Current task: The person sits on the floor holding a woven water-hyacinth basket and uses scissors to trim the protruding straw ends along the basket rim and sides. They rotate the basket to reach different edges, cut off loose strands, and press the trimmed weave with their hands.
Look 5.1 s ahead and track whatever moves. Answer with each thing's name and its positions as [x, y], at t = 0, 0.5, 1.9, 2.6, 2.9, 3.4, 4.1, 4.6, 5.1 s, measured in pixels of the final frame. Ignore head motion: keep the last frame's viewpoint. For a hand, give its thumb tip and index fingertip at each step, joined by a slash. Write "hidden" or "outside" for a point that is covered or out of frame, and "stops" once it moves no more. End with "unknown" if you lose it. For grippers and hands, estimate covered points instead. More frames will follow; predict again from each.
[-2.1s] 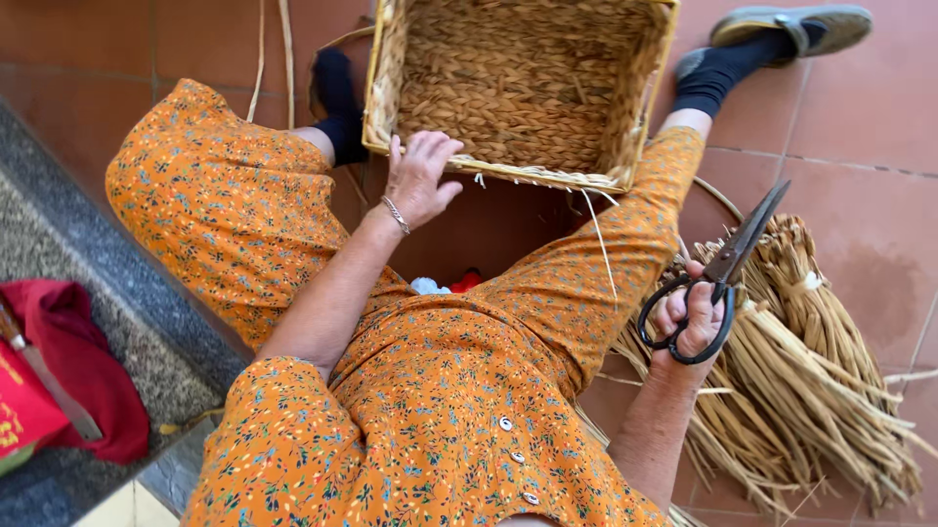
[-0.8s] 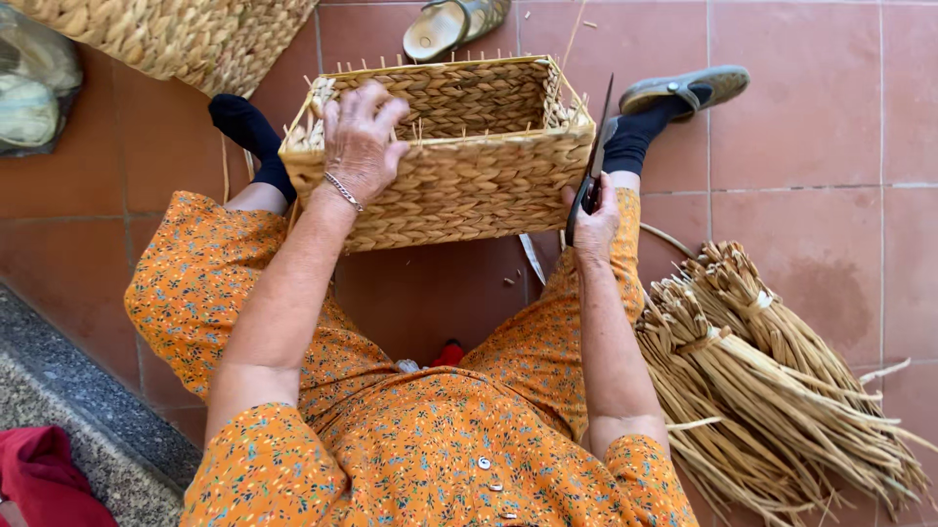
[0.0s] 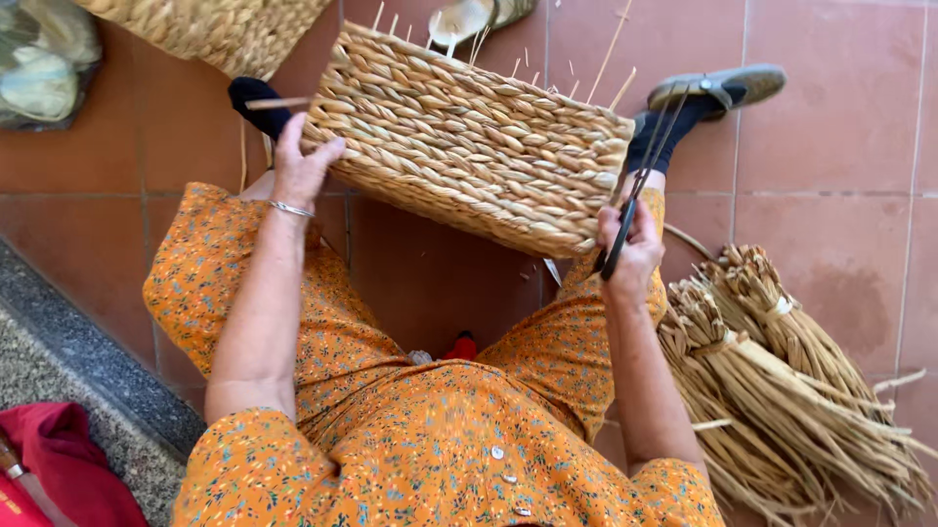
rectangular woven basket: [469, 139] [431, 169] [427, 159] [384, 62] [366, 32] [361, 31] [354, 23] stops
large black scissors: [635, 190] [537, 300] [574, 273] [459, 197] [457, 189] [421, 180] [401, 167] [417, 146] [436, 189]
left hand: [341, 142]/[313, 110] [377, 142]/[310, 100] [419, 218]/[399, 160] [342, 57]/[306, 48] [335, 75]/[308, 63] [312, 77]/[304, 83] [305, 85]/[299, 95] [281, 133]/[263, 114] [321, 135]/[317, 141]
right hand: [606, 212]/[621, 193] [516, 325]/[528, 293] [576, 311]/[562, 265] [463, 224]/[449, 196] [469, 218]/[445, 189] [461, 188]/[406, 191] [424, 173]/[391, 183] [468, 163]/[393, 156] [473, 199]/[424, 195]

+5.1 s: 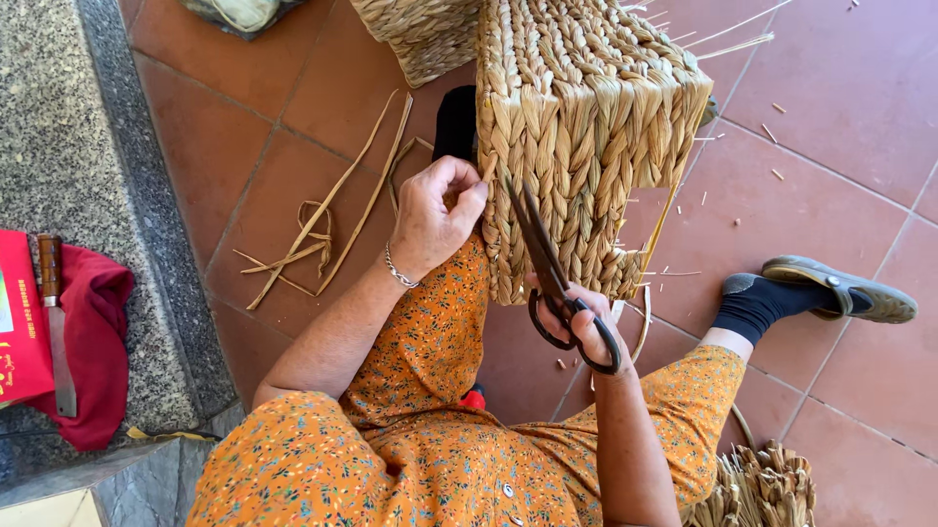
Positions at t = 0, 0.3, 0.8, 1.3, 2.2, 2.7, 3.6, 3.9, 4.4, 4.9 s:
rectangular woven basket: [586, 135] [586, 135] [586, 135] [586, 135] [586, 135] [586, 135] [586, 135] [569, 200] [569, 206] [563, 249]
large black scissors: [551, 281] [537, 272] [525, 251] [594, 296] [555, 306] [546, 289] [659, 374] [657, 384] [666, 400] [664, 463]
left hand: [479, 186]/[473, 188] [479, 192]/[475, 196] [483, 183]/[473, 184] [464, 197]/[451, 191] [511, 222]/[506, 222] [507, 219]/[500, 221] [439, 186]/[428, 160] [516, 158]/[477, 82] [521, 158]/[496, 97] [512, 344]/[518, 282]
right hand: [585, 316]/[533, 275] [564, 295]/[514, 265] [544, 269]/[509, 252] [625, 349]/[572, 287] [594, 334]/[533, 302] [568, 317]/[529, 285] [677, 422]/[635, 352] [677, 429]/[638, 363] [678, 448]/[645, 379] [665, 500]/[656, 433]

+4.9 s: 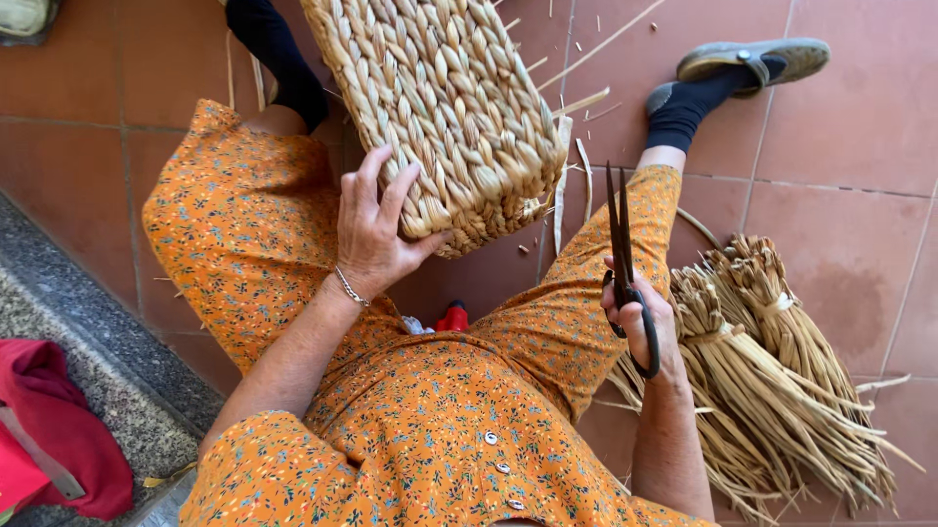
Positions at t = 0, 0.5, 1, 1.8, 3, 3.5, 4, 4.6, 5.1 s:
rectangular woven basket: [437, 105] [439, 131] [436, 136] [429, 135] [427, 133] [428, 132] [430, 127] stops
large black scissors: [624, 278] [580, 235] [577, 241] [570, 224] [560, 214] [571, 201] [550, 164] [550, 155] [538, 118]
left hand: [443, 233]/[411, 163] [456, 278]/[440, 227] [456, 283]/[440, 235] [451, 289]/[438, 239] [449, 291]/[439, 239] [449, 293]/[440, 239] [449, 298]/[443, 245] stops
right hand: [631, 306]/[612, 258] [580, 265]/[579, 230] [575, 267]/[574, 241] [565, 248]/[571, 218] [549, 238]/[562, 204] [564, 225]/[562, 207] [545, 188]/[551, 159] [541, 176]/[544, 160] [533, 141]/[539, 118]

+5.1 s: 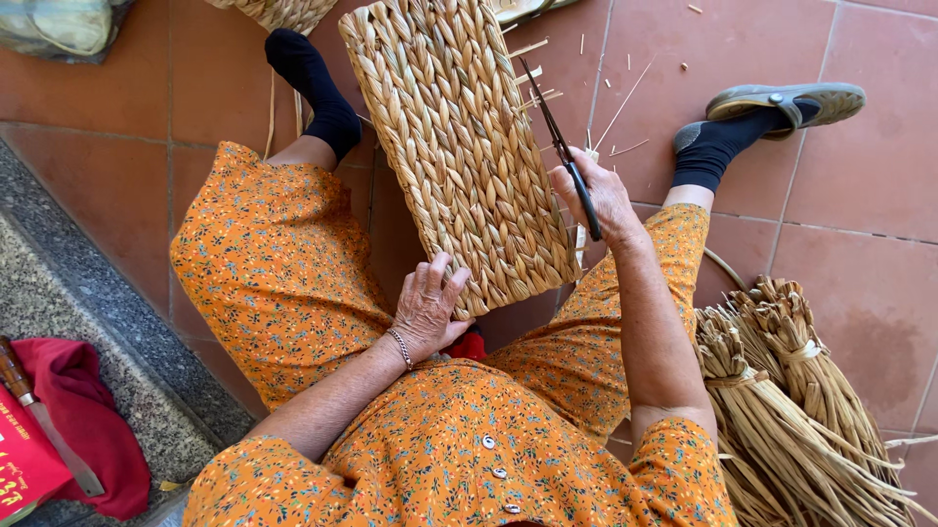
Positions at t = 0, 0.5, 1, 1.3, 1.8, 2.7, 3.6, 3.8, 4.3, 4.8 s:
large black scissors: [563, 151] [562, 151] [561, 150] [559, 143] [559, 139] [555, 109] [550, 89] [546, 71] stops
right hand: [556, 174]/[564, 151] [554, 170]/[558, 159] [553, 172]/[560, 160] [550, 166]/[562, 142] [546, 153]/[557, 156] [551, 127]/[555, 116] [547, 105]/[548, 103] [540, 87]/[545, 83] [532, 79]/[543, 86] [531, 85]/[544, 95]

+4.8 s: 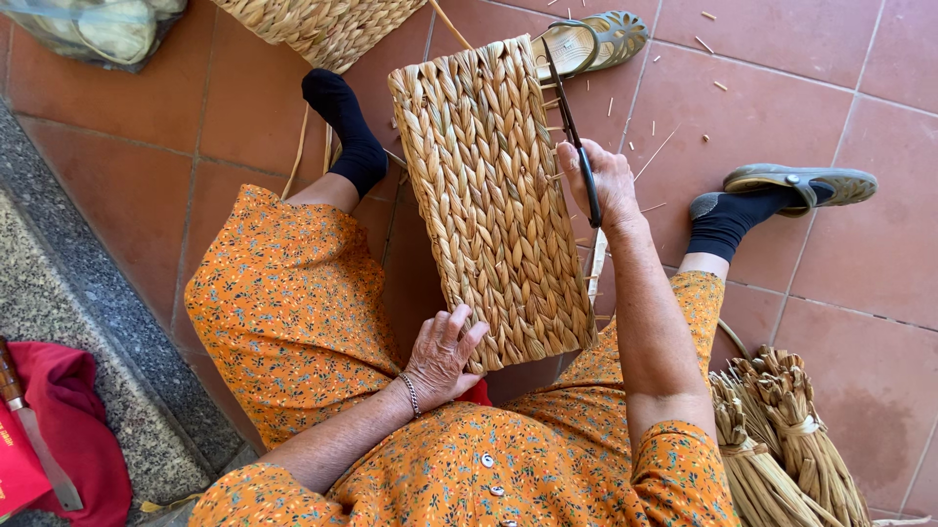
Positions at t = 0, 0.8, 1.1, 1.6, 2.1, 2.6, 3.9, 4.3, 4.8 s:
rectangular woven basket: [492, 203] [490, 203] [470, 203] [427, 210] [472, 198] [504, 214] [504, 269] [519, 252] [547, 121]
large black scissors: [573, 135] [590, 132] [647, 201] [583, 264] [629, 269] [657, 310] [629, 261] stops
left hand: [476, 378]/[486, 324] [475, 379]/[483, 323] [450, 376]/[456, 329] [371, 293]/[352, 280] [370, 256]/[370, 247] [426, 218]/[454, 216] [409, 234]/[428, 237] [409, 233]/[421, 232] [450, 253]/[409, 156]
right hand: [562, 146]/[572, 154] [588, 142]/[582, 140] [628, 208]/[619, 211] [555, 258]/[557, 259] [594, 266]/[598, 262] [632, 299]/[627, 288] [594, 290]/[607, 284] [590, 289]/[583, 286] [621, 257]/[659, 186]

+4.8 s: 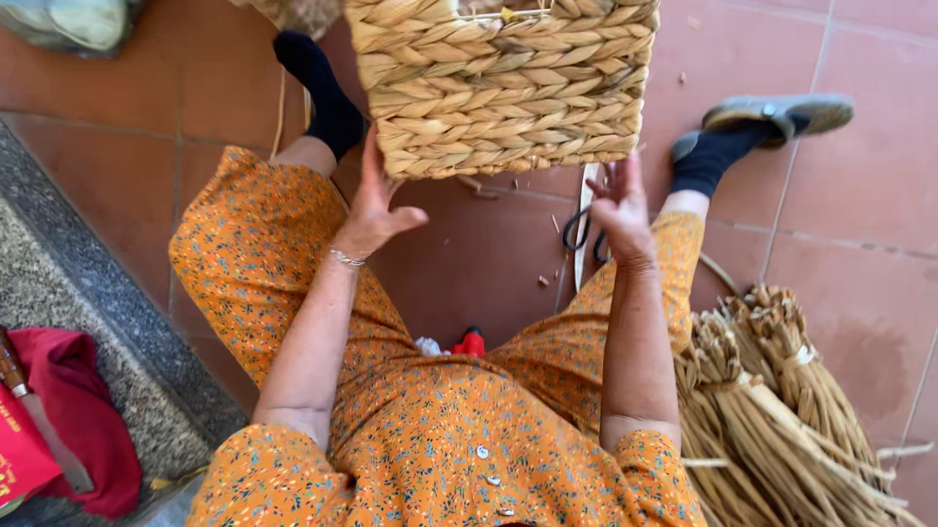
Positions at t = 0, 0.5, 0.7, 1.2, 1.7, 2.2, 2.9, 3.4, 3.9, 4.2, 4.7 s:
rectangular woven basket: [506, 73] [514, 78] outside [546, 78] [539, 116] [523, 119] [493, 162] [500, 152] [561, 51] [520, 157] [504, 171]
left hand: [424, 209]/[379, 121] [446, 136]/[404, 81] [443, 104]/[400, 46] outside/[410, 12] [440, 15]/[404, 51] [436, 48]/[401, 77] [422, 139]/[403, 151] [426, 126]/[409, 154] [375, 84]/[405, 59] [407, 186]/[434, 177] [395, 192]/[418, 181]
right hand: [588, 201]/[623, 132] [547, 127]/[560, 93] [571, 106]/[580, 76] [688, 13]/outside [681, 67]/[680, 47] [664, 98]/[656, 81] [593, 169]/[591, 154] [584, 145]/[579, 142] [713, 148]/[679, 116] [622, 224]/[593, 212] [598, 246]/[576, 241]

